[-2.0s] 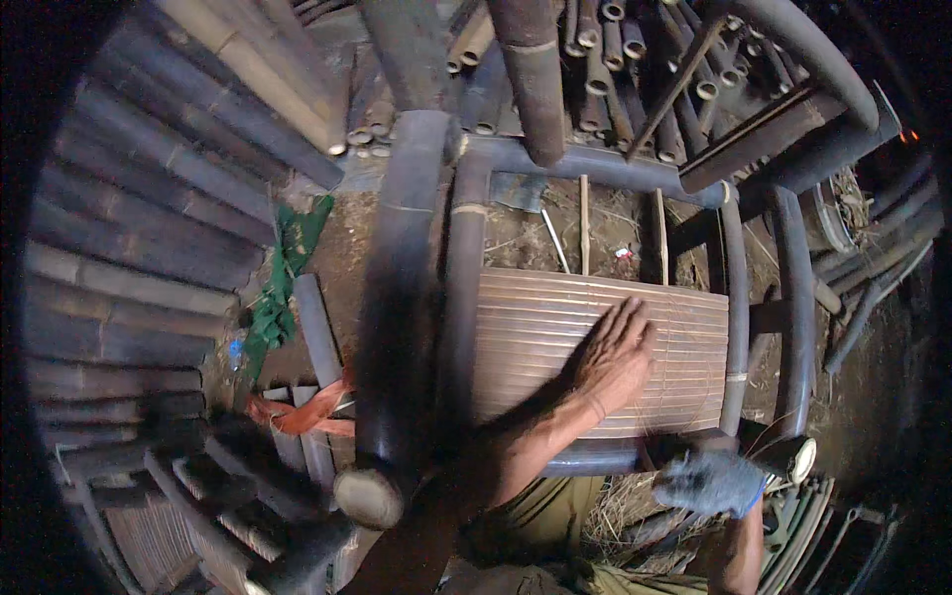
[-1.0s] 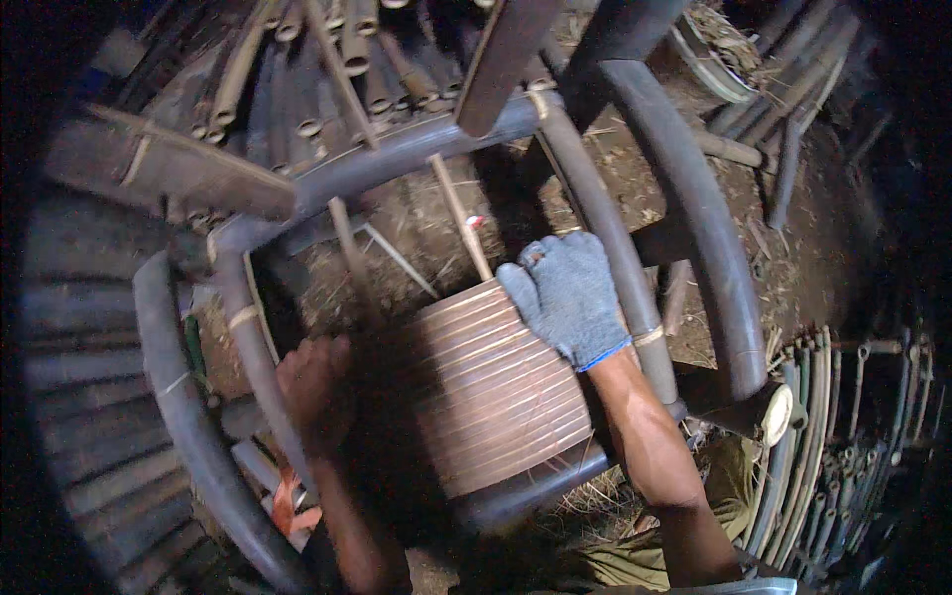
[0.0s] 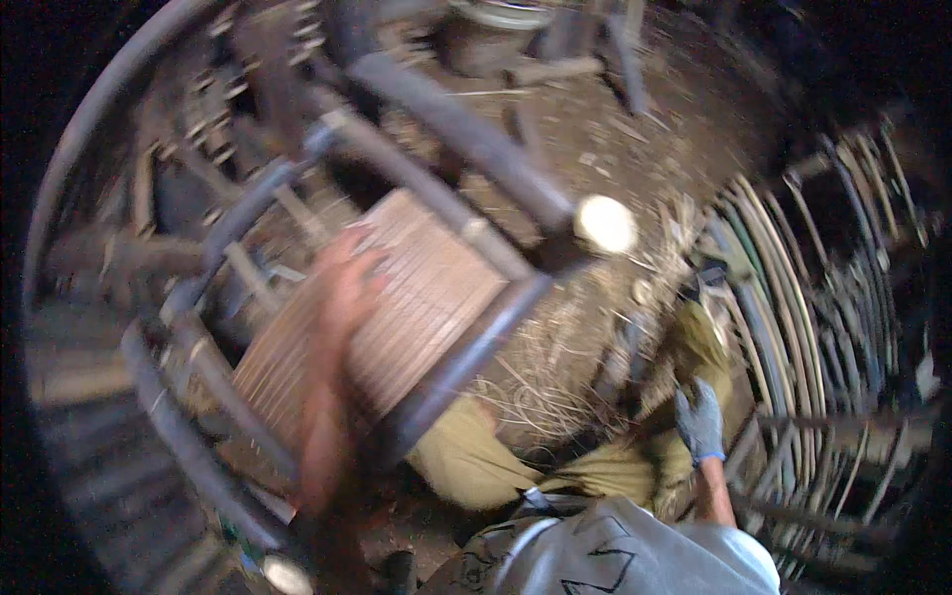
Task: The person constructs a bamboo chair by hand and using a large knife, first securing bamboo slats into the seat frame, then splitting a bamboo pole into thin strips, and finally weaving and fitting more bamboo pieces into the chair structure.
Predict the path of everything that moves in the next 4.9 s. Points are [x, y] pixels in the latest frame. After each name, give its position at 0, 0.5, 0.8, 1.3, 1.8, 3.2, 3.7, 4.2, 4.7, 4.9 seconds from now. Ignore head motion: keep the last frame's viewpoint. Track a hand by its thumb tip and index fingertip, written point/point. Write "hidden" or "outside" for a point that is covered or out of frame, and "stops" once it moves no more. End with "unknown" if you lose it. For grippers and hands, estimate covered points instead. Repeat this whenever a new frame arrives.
left hand: [381, 279]/[383, 256] [417, 310]/[416, 300] [375, 274]/[369, 254] [315, 258]/[322, 246] [292, 266]/[299, 266] [372, 296]/[351, 282] [467, 474]/[452, 458] [497, 457]/[488, 450] [218, 333]/[216, 333] [274, 306]/[279, 305]
right hand: [681, 395]/[694, 378] [426, 336]/[443, 295] [468, 272]/[476, 272] [336, 223]/[344, 221] [323, 210]/[311, 182] [372, 278]/[344, 252] [440, 423]/[423, 406] [647, 424]/[643, 364] [294, 170]/[313, 152] [296, 237]/[301, 231]

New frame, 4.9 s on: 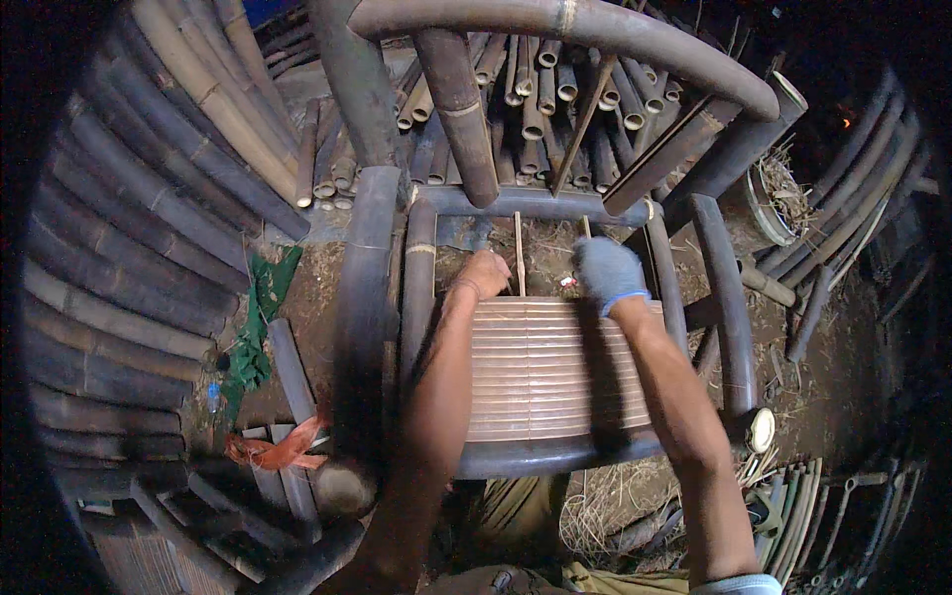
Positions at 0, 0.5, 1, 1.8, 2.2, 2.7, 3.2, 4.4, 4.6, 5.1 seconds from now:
left hand: [504, 278]/[505, 280] [499, 287]/[494, 287] [505, 272]/[503, 271] [605, 332]/[595, 307] [545, 242]/[520, 257] [501, 296]/[494, 305] [501, 298]/[495, 302] [595, 287]/[583, 276] [581, 297]/[571, 301] [577, 299]/[569, 300]
right hand: [581, 258]/[584, 257] [519, 278]/[517, 272] [596, 376]/[599, 364] [551, 308]/[548, 327] [556, 314]/[551, 334] [612, 257]/[616, 271] [587, 384]/[581, 406] [736, 257]/[709, 261] [676, 305]/[681, 323] [645, 377]/[641, 395]

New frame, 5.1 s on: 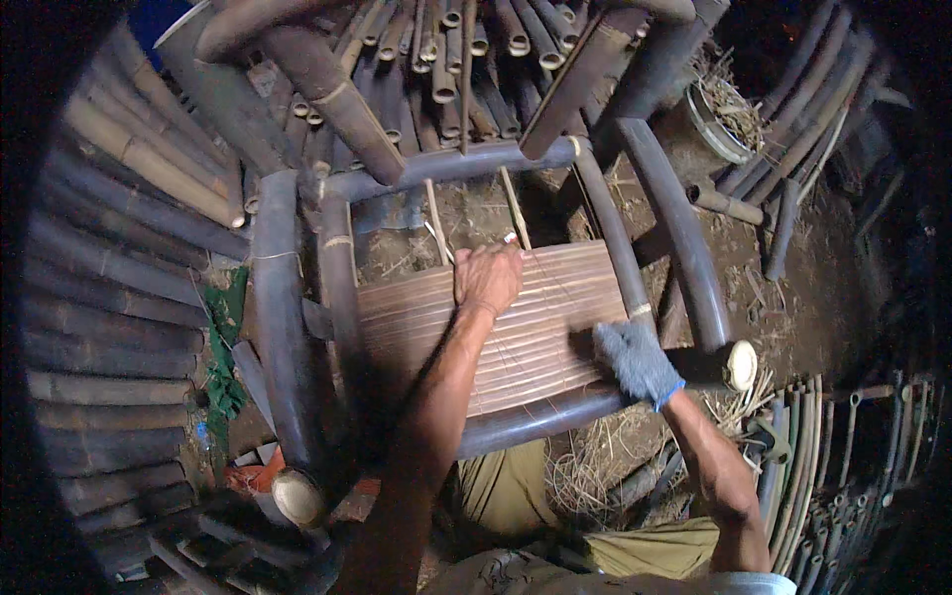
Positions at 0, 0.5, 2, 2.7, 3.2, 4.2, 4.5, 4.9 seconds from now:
finished bamboo chair with slatted back: [179, 578] [179, 578] [179, 578] outside outside hidden hidden hidden
left hand: [512, 258]/[506, 260] [506, 252]/[490, 260] [390, 565]/[386, 548] outside/[283, 587] outside unknown
right hand: [599, 329]/[600, 348] [538, 242]/[544, 252] outside [698, 488]/[716, 463] [280, 475]/[251, 445] [228, 563]/[231, 539] [212, 565]/[215, 543] [218, 568]/[215, 546]

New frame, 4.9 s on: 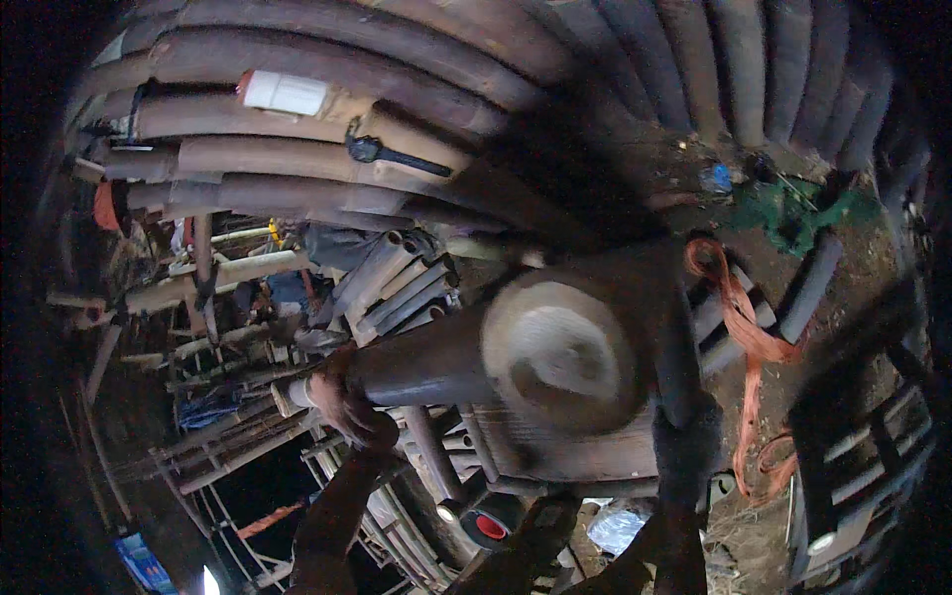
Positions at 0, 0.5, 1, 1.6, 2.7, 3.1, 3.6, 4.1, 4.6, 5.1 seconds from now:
finished bamboo chair with slatted back: [565, 416] [616, 489] [652, 564] stops
short brown bamboo pole: hidden hidden [829, 542] [829, 542] [829, 542] [829, 542] [829, 542] [829, 542] [818, 542] [801, 548]
left hand: [360, 393]/[342, 356] [327, 319]/[304, 300] [569, 531]/[576, 519] [702, 548]/[701, 536] outside/[709, 588] outside [667, 585]/[672, 566] outside [783, 544]/[796, 529] [787, 561]/[782, 555]
right hand: [668, 409]/[695, 390] [624, 425]/[636, 415] outside outside outside outside outside outside [697, 550]/[701, 552] [691, 554]/[695, 557]

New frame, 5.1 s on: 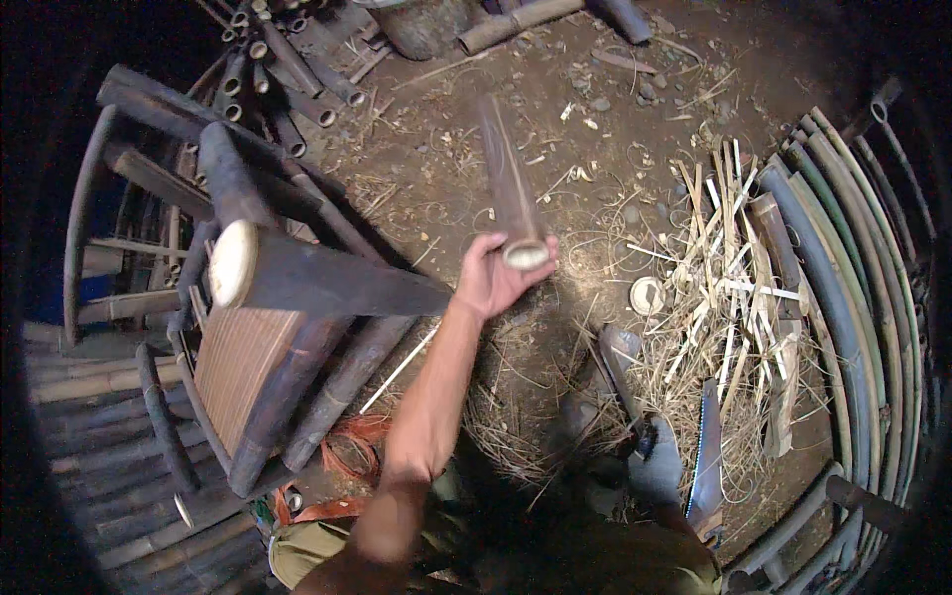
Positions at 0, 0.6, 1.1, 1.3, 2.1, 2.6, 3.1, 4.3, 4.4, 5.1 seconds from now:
short brown bamboo pole: [510, 181] [505, 201] [551, 390] [428, 427] [529, 406] [538, 449] [537, 369] [557, 400] [559, 402] [564, 420]
large machete knife: [620, 387] [665, 439] [661, 570] [661, 570] [647, 360] [692, 413] [794, 390] [549, 492] [549, 496] [545, 511]
left hand: [504, 225]/[532, 228] [545, 485]/[547, 380] outside/[531, 478] outside/[494, 543] [539, 540]/[502, 493] [536, 562]/[503, 536] [553, 520]/[489, 486] [557, 535]/[504, 507] [560, 541]/[499, 507] [558, 547]/[513, 532]
right hand: [636, 454]/[655, 425] [667, 418]/[679, 402] [680, 470]/[759, 457] [593, 533]/[597, 476] [652, 418]/[663, 409] [674, 429]/[695, 408] [719, 515]/[759, 468] outside/[576, 578] outside/[579, 585] outside

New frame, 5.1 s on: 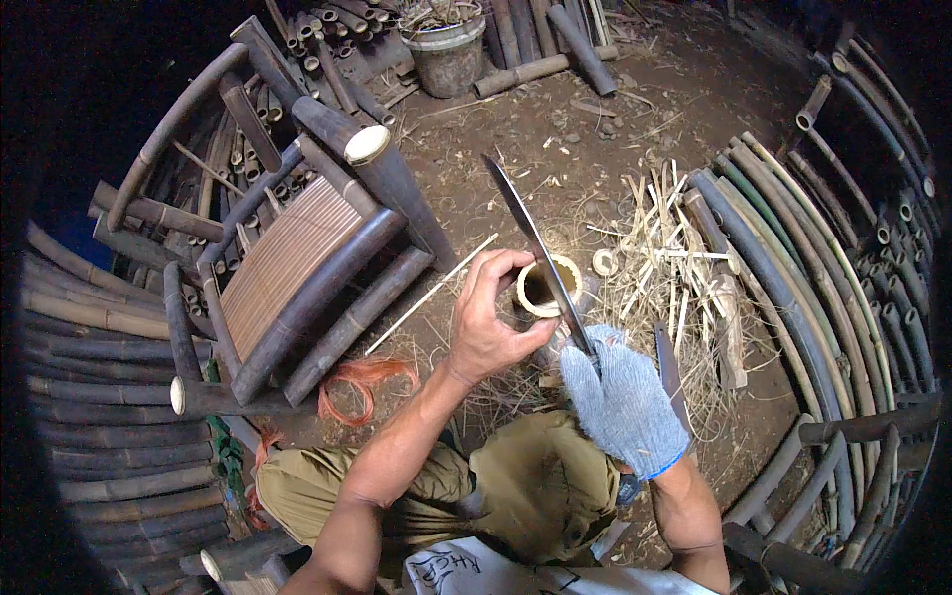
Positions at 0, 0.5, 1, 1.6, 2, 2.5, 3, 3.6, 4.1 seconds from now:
short brown bamboo pole: [547, 289] [529, 270] [522, 260] [526, 310] [548, 303] [525, 316] [541, 284] [582, 278] [568, 239]
large machete knife: [541, 259] [539, 262] [534, 277] [569, 320] [551, 266] [564, 317] [574, 361] [581, 360] [630, 411]
left hand: [552, 318]/[525, 257] [554, 122]/[551, 103] [544, 170]/[535, 176] [555, 209]/[544, 206] [587, 248]/[582, 248] [565, 259]/[556, 252] [528, 251]/[522, 247] [569, 231]/[561, 224] [595, 147]/[584, 125]
right hand: [572, 364]/[578, 360] [554, 324]/[574, 333] [545, 320]/[569, 318] [557, 344]/[571, 353] [579, 322]/[589, 327] [553, 367]/[566, 364] [573, 385]/[584, 388] [580, 393]/[592, 396] [625, 448]/[631, 457]

